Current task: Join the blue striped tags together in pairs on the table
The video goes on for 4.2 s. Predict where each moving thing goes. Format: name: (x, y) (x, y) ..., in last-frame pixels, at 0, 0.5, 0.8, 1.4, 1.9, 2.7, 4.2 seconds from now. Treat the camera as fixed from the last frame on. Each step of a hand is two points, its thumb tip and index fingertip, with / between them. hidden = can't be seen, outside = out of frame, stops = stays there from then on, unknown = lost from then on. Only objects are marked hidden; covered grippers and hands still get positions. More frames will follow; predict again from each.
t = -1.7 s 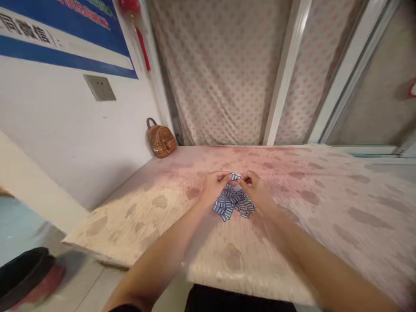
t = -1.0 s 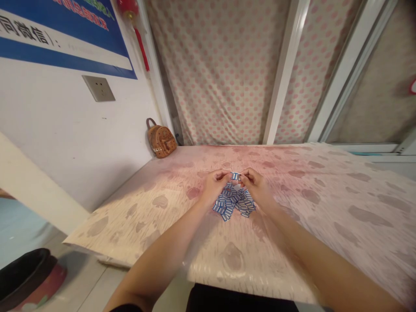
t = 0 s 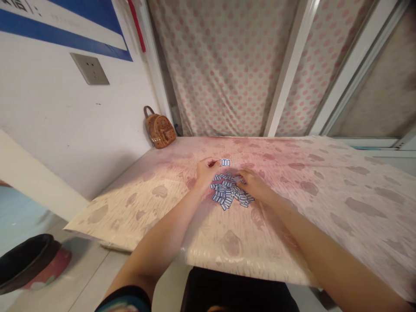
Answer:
stack of blue striped tags: (225, 162) (225, 163) (224, 162) (224, 162) (225, 163) (229, 166) (237, 166)
blue striped tag: (238, 179) (238, 181) (238, 181) (239, 182) (241, 167) (247, 163) (240, 166)
left hand: (220, 162)/(222, 163) (221, 163)/(223, 164) (220, 162)/(221, 163) (220, 162)/(221, 163) (221, 163)/(223, 164) (225, 165)/(227, 167) (235, 166)/(236, 167)
right hand: (238, 182)/(234, 177) (238, 183)/(236, 179) (238, 183)/(237, 180) (239, 183)/(235, 180) (246, 167)/(241, 167) (247, 163)/(249, 164) (240, 170)/(236, 178)

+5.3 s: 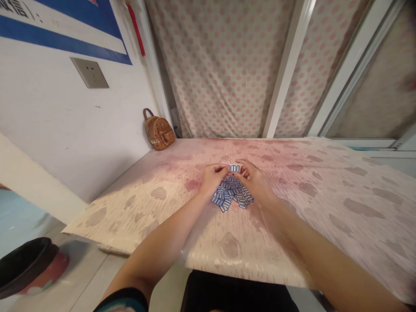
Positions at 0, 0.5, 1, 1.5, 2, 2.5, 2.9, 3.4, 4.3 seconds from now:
blue striped tag: hidden (248, 185) (247, 187) (240, 168) (239, 168) (239, 169) (237, 169) hidden hidden
right hand: (236, 173)/(235, 163) (250, 177)/(251, 179) (248, 189)/(246, 188) (240, 170)/(246, 173) (240, 171)/(244, 176) (240, 171)/(244, 177) (238, 172)/(242, 172) (237, 174)/(232, 166) (247, 186)/(248, 183)

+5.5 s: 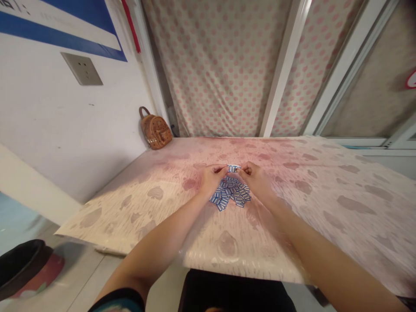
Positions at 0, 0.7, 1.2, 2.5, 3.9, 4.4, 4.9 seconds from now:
left hand: (229, 167)/(230, 167) (229, 168)/(231, 168) (229, 167)/(231, 169) (232, 167)/(234, 169) (238, 172)/(237, 166) (229, 168)/(230, 170) (223, 165)/(224, 167)
right hand: (238, 170)/(242, 174) (236, 170)/(239, 170) (235, 172)/(232, 165) (238, 163)/(237, 170) (237, 168)/(240, 172) (237, 169)/(238, 174) (241, 193)/(239, 188)

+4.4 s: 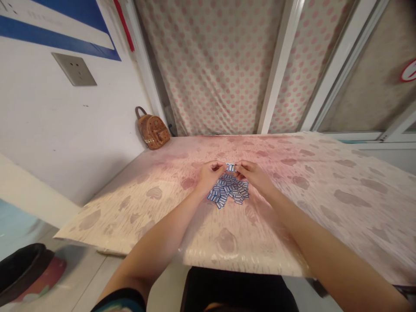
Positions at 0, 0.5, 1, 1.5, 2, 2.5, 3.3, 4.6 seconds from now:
blue striped tag: hidden (236, 186) (235, 172) (234, 168) (234, 167) (233, 167) hidden hidden
left hand: (227, 166)/(228, 168) (221, 163)/(222, 165) (221, 163)/(222, 166) (219, 164)/(220, 165) (227, 165)/(228, 168) (229, 166)/(230, 168) (228, 164)/(229, 167) (233, 164)/(233, 160)
right hand: (235, 167)/(236, 172) (239, 190)/(237, 185) (240, 172)/(240, 174) (238, 166)/(242, 170) (237, 166)/(239, 169) (234, 165)/(239, 170) (232, 171)/(231, 163) (236, 164)/(237, 166)

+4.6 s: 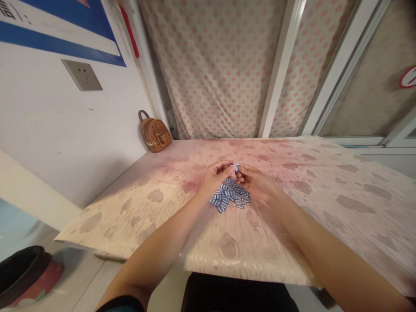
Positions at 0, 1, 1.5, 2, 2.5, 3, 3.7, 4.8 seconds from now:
stack of blue striped tags: (236, 167) (237, 167) (236, 167) (237, 166) (240, 169) (241, 169) (237, 166) (218, 156)
left hand: (235, 168)/(234, 164) (235, 168)/(235, 166) (235, 167)/(232, 170) (237, 168)/(234, 166) (244, 174)/(239, 164) (243, 174)/(239, 164) (235, 167)/(235, 165) (213, 157)/(213, 159)

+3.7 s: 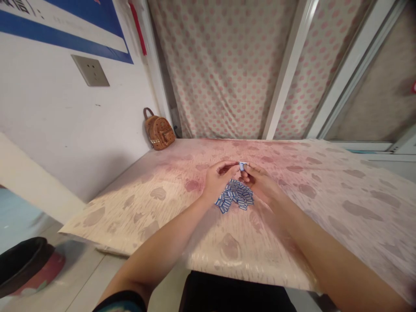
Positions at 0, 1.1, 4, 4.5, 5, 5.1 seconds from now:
stack of blue striped tags: (242, 166) (220, 157) (216, 164) stops
left hand: (239, 167)/(239, 165) (217, 157)/(216, 159) unknown
right hand: (243, 166)/(245, 171) (247, 166)/(244, 170) (256, 167)/(252, 173) (255, 167)/(250, 173) (252, 169)/(249, 174) (252, 169)/(249, 175)

